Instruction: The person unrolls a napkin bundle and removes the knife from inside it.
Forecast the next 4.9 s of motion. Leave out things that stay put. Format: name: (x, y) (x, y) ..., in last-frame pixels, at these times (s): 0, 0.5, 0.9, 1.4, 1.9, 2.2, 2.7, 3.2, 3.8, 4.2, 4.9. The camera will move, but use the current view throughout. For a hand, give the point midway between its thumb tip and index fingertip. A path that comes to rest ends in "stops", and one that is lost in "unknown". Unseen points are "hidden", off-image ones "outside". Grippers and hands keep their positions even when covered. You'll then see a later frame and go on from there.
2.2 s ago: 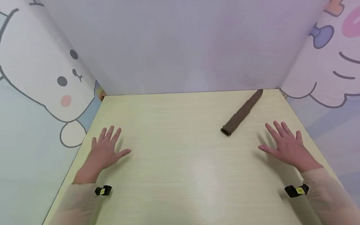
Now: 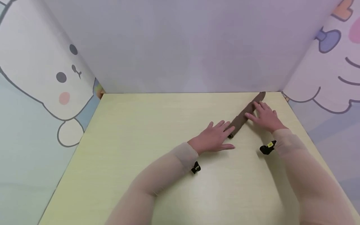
rolled brown napkin bundle: (244, 116) (244, 115) (244, 115) (244, 116) (242, 117) (241, 118) (239, 120) (236, 122) (232, 124) (229, 125) (221, 128)
left hand: (237, 138) (239, 134) (238, 132) (238, 133) (236, 135) (234, 136) (232, 138) (228, 142) (224, 145) (221, 148) (215, 155)

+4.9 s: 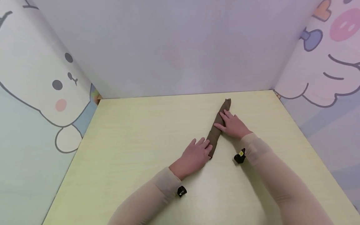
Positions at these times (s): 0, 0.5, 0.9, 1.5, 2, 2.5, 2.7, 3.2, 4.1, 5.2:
rolled brown napkin bundle: (217, 128) (217, 128) (217, 128) (216, 128) (212, 128) (205, 129) (202, 128) (197, 128) (187, 126) (186, 125)
left hand: (211, 154) (209, 150) (212, 152) (211, 153) (207, 155) (201, 155) (199, 155) (194, 155) (187, 153) (186, 114)
right hand: (220, 119) (223, 122) (223, 126) (221, 127) unknown

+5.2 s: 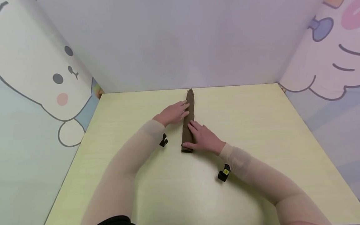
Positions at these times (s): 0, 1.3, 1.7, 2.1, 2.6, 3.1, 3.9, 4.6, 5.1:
rolled brown napkin bundle: (188, 120) (188, 120) (187, 122) (186, 123) (187, 125) (187, 129) (186, 132) (189, 131) (189, 131)
right hand: (186, 135) (186, 137) (186, 138) (185, 139) (186, 142) (186, 147) (186, 151) (202, 144) (198, 147)

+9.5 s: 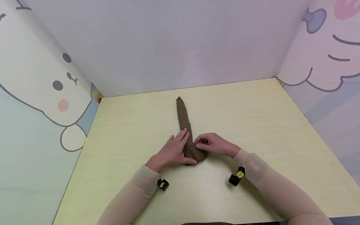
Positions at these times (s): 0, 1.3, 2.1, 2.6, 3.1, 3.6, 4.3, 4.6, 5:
rolled brown napkin bundle: (187, 131) (187, 131) (186, 131) (185, 131) (185, 131) (185, 131) (183, 128) (181, 125) (181, 125)
right hand: (195, 147) (206, 151) (191, 152) (187, 155) (188, 144) (186, 142) (181, 139) (179, 137) (179, 137)

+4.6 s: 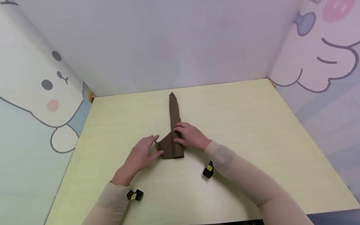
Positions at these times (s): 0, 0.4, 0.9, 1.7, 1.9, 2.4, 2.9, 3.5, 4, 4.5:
right hand: (174, 137) (174, 137) (173, 137) (172, 137) (170, 135) (166, 134) (167, 135) unknown

